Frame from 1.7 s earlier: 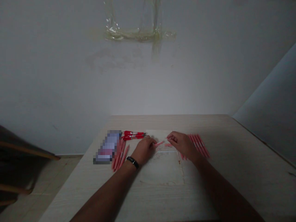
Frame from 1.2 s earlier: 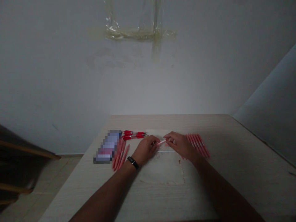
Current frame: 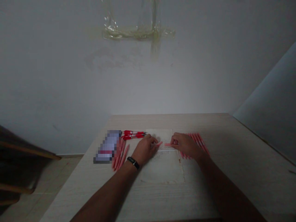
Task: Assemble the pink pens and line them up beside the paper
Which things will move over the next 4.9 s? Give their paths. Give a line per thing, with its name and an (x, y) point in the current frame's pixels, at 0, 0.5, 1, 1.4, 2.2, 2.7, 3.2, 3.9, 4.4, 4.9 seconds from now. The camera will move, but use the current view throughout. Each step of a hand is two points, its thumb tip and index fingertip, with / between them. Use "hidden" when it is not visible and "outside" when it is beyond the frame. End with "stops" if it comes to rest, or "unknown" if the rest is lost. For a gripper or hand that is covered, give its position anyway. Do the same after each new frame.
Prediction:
white pen refill: (166, 150) (167, 151) (167, 152) (168, 152) (168, 153) (168, 153) (166, 151) (163, 141) (162, 143) (161, 142)
left hand: (158, 146)/(158, 145) (160, 151)/(160, 152) (160, 154)/(161, 153) (159, 154)/(160, 154) (160, 155)/(160, 153) (160, 155)/(160, 154) (157, 150)/(161, 150) (154, 144)/(157, 145) (155, 145)/(158, 146) (156, 145)/(158, 142)
right hand: (172, 145)/(173, 146) (173, 146)/(174, 148) (173, 147)/(175, 149) (173, 147)/(174, 149) (173, 148)/(174, 148) (172, 147)/(173, 149) (173, 140)/(172, 140) (174, 138)/(171, 139) (170, 141)/(168, 143) (168, 142)/(168, 143)

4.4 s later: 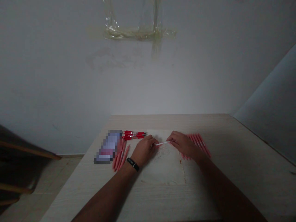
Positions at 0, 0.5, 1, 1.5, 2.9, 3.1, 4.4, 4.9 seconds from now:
pink pen barrel: (156, 147) (157, 147) (159, 145) (155, 137) (158, 145) stops
pink pen grip section: (173, 144) (173, 144) (173, 144) (173, 144) (173, 144) (172, 143) (171, 136) (171, 139)
white pen refill: (162, 143) (162, 143) (163, 137) (165, 134) (164, 139) (164, 141) (161, 141) (161, 142)
left hand: (156, 146)/(159, 146) (157, 145)/(158, 143) (157, 148)/(156, 148) (155, 142)/(156, 138) (158, 146)/(156, 141) (157, 142)/(158, 141) (156, 144)/(156, 144) (158, 144)/(157, 145)
right hand: (171, 142)/(169, 143) (169, 143)/(169, 143) (172, 138)/(171, 139) (174, 136)/(173, 136) (173, 138)/(172, 140) (169, 141)/(169, 142) (171, 137)/(171, 138) (170, 139)/(170, 139)

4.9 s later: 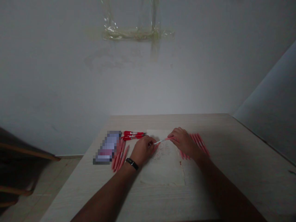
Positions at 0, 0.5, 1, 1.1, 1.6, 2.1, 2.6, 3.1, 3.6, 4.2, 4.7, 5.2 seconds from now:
pink pen barrel: (155, 147) (160, 147) (156, 147) (156, 147) (156, 147) (157, 146) (155, 140) (156, 142) stops
pink pen grip section: (170, 139) (164, 143) (165, 144) (166, 141) (166, 142) (168, 140) (172, 137) (171, 139) (169, 141) stops
white pen refill: (160, 142) (159, 142) (157, 142) (159, 139) (159, 140) (161, 138) (164, 136) (164, 140) hidden hidden hidden hidden
left hand: (157, 144)/(156, 145) (159, 149)/(162, 142) (159, 144)/(160, 137) (156, 140)/(156, 136) (155, 139)/(154, 142) stops
right hand: (170, 139)/(169, 139) (163, 147)/(161, 147) (164, 144)/(164, 144) (166, 142)/(165, 142) (166, 143)/(166, 143) (167, 140)/(166, 140) (173, 137)/(171, 138) (172, 139)/(169, 139) (167, 141)/(164, 139) (168, 141)/(170, 143) stops

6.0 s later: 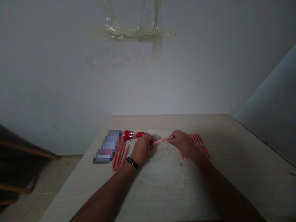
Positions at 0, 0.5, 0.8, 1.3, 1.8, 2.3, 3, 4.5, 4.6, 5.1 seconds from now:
pink pen barrel: (160, 141) (151, 138) (151, 138) (153, 139) (153, 139) (154, 138) (163, 135) (175, 135) (174, 133) (160, 139)
left hand: (155, 144)/(156, 143) (159, 143)/(156, 142) (159, 142)/(156, 141) (161, 143)/(158, 143) (161, 143)/(158, 143) (161, 142)/(158, 143) (156, 138)/(155, 138) (159, 156)/(161, 146) (159, 156)/(161, 145) (160, 140)/(162, 138)
right hand: (169, 141)/(170, 141) (169, 146)/(166, 141) (166, 147)/(164, 144) (164, 148)/(164, 146) (164, 147)/(164, 147) (165, 149)/(165, 147) (173, 133)/(173, 134) (173, 134)/(173, 137) (174, 133)/(173, 134) (164, 141)/(165, 140)

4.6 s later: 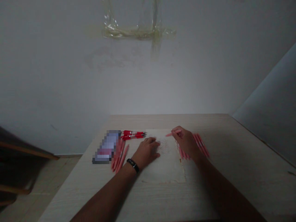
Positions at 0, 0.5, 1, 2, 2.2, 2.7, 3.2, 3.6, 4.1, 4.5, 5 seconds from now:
pink pen barrel: (173, 133) (159, 139) (154, 136) (154, 136) (153, 137) (160, 140) (184, 128) (210, 141) (208, 145) stops
left hand: (159, 156)/(161, 145) (159, 140)/(162, 138) (151, 134)/(153, 136) (153, 135)/(155, 137) (154, 135)/(155, 138) (160, 141)/(160, 139) (160, 151)/(161, 149) stops
right hand: (173, 133)/(173, 134) (164, 141)/(164, 140) (167, 142)/(164, 140) (166, 143)/(165, 143) (166, 144)/(164, 142) (163, 145)/(163, 146) (188, 132)/(188, 134) (213, 143)/(213, 146) (210, 145)/(210, 146) (209, 146)/(208, 146) (208, 145)/(208, 146)

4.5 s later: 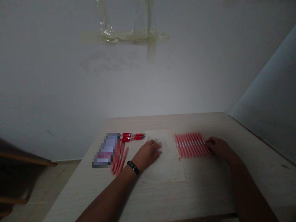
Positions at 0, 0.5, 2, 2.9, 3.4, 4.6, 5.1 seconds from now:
pink pen: (118, 158) (118, 158) (118, 158) (118, 158) hidden (147, 151) (150, 147)
left hand: (160, 153)/(161, 150) (160, 153)/(162, 150) (160, 152)/(160, 149) (158, 151)/(159, 148) (133, 146)/(134, 142) (140, 137)/(142, 139) (141, 135)/(143, 136)
right hand: (207, 144)/(207, 144) (207, 144)/(206, 145) (182, 153)/(178, 152) (173, 150)/(171, 151) (165, 145)/(164, 147) (163, 149)/(163, 151) (163, 156)/(161, 151)

